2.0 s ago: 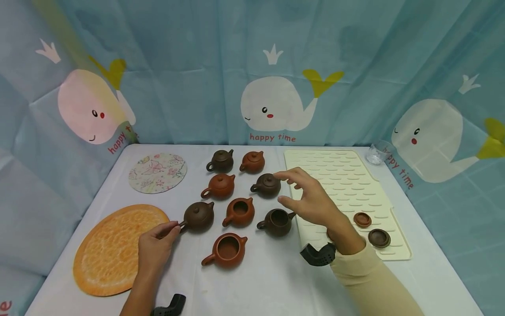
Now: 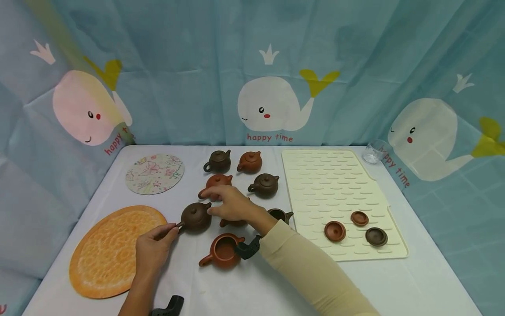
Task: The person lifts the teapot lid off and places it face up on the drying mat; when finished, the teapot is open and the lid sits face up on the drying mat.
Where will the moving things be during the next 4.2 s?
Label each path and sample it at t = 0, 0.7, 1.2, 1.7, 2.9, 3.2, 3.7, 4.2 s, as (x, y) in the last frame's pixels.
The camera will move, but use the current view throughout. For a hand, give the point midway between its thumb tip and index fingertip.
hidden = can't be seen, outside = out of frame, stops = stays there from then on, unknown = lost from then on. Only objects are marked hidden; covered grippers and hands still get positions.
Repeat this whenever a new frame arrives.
dark brown teapot lid: (196, 212) (196, 212) (194, 210) (193, 210) (196, 195) (196, 194) (206, 187) (229, 181)
right hand: (198, 205) (188, 207) (185, 211) (184, 212) (197, 199) (194, 187) (203, 186) (224, 181)

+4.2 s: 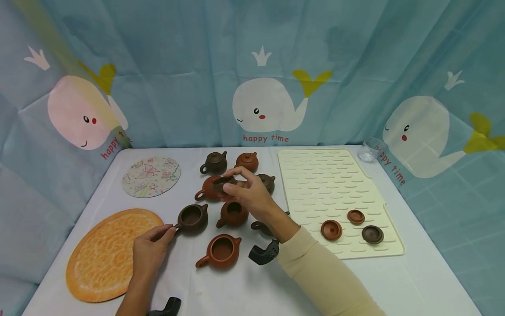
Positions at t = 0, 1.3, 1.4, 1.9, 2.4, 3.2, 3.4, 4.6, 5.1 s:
dark brown teapot lid: (224, 182) (283, 185) (287, 185) (304, 187) (316, 187) (322, 195) (324, 197) (322, 203) (321, 203)
right hand: (219, 182) (275, 186) (281, 186) (298, 188) (310, 187) (317, 195) (318, 197) (316, 202) (320, 197)

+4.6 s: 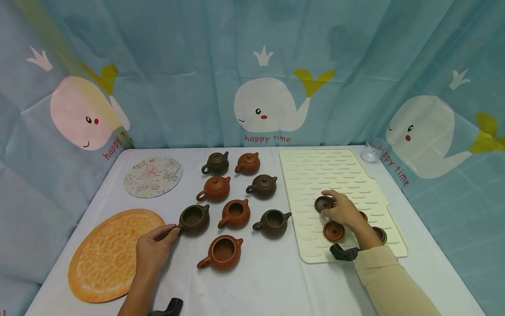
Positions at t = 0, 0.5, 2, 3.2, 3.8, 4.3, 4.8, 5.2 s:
left hand: (169, 228) (161, 220) (215, 189) (241, 180) (244, 185) stops
right hand: (318, 203) (322, 198) (291, 176) (261, 175) (259, 179) (259, 180) (259, 178) (265, 175)

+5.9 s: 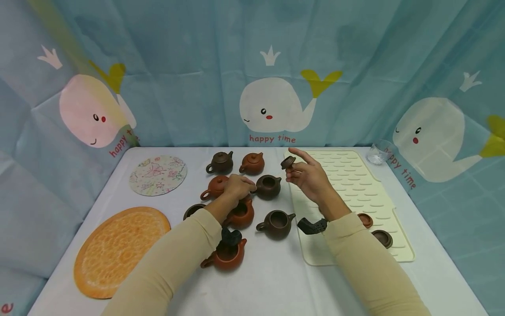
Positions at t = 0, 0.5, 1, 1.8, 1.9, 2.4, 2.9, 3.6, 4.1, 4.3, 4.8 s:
small dark brown teapot lid: (288, 162) (304, 161) (326, 162) (356, 169) (358, 170) (359, 181) (358, 194) (356, 198) stops
left hand: (251, 189) (250, 188) (250, 188) (250, 189) (250, 188) (250, 189) (250, 188) (250, 188) (243, 179) (237, 176) (216, 171)
right hand: (286, 157) (303, 156) (320, 160) (351, 169) (352, 171) (354, 181) (353, 194) (353, 200) (358, 195) (360, 192) (356, 185)

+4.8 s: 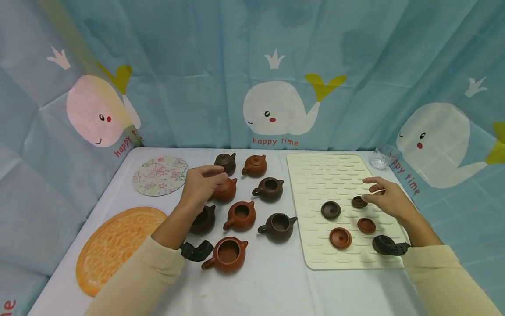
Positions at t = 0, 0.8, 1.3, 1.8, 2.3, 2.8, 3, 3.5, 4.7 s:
left hand: (219, 172) (198, 179) (201, 187) (203, 191) stops
right hand: (359, 189) (334, 180) (309, 174) (284, 168) (259, 169) (242, 174) (238, 175) (223, 176) (213, 181)

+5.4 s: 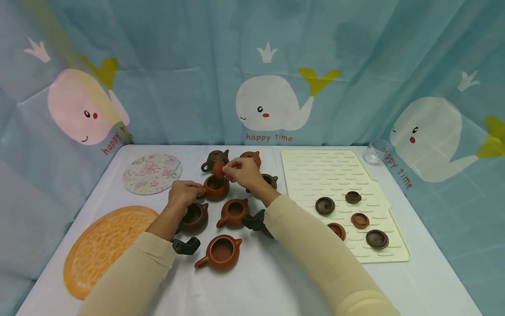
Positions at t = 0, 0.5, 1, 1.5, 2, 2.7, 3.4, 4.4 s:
red clay teapot lid: (219, 170) (235, 152) (251, 150) (281, 149) (312, 156) (320, 174) (319, 182) (318, 183)
left hand: (196, 190) (196, 190) (196, 190) (196, 190) (196, 190) (196, 189) (209, 170) (216, 163)
right hand: (218, 170) (233, 147) (251, 140) (276, 146) (306, 157) (315, 174) (314, 182) (320, 167)

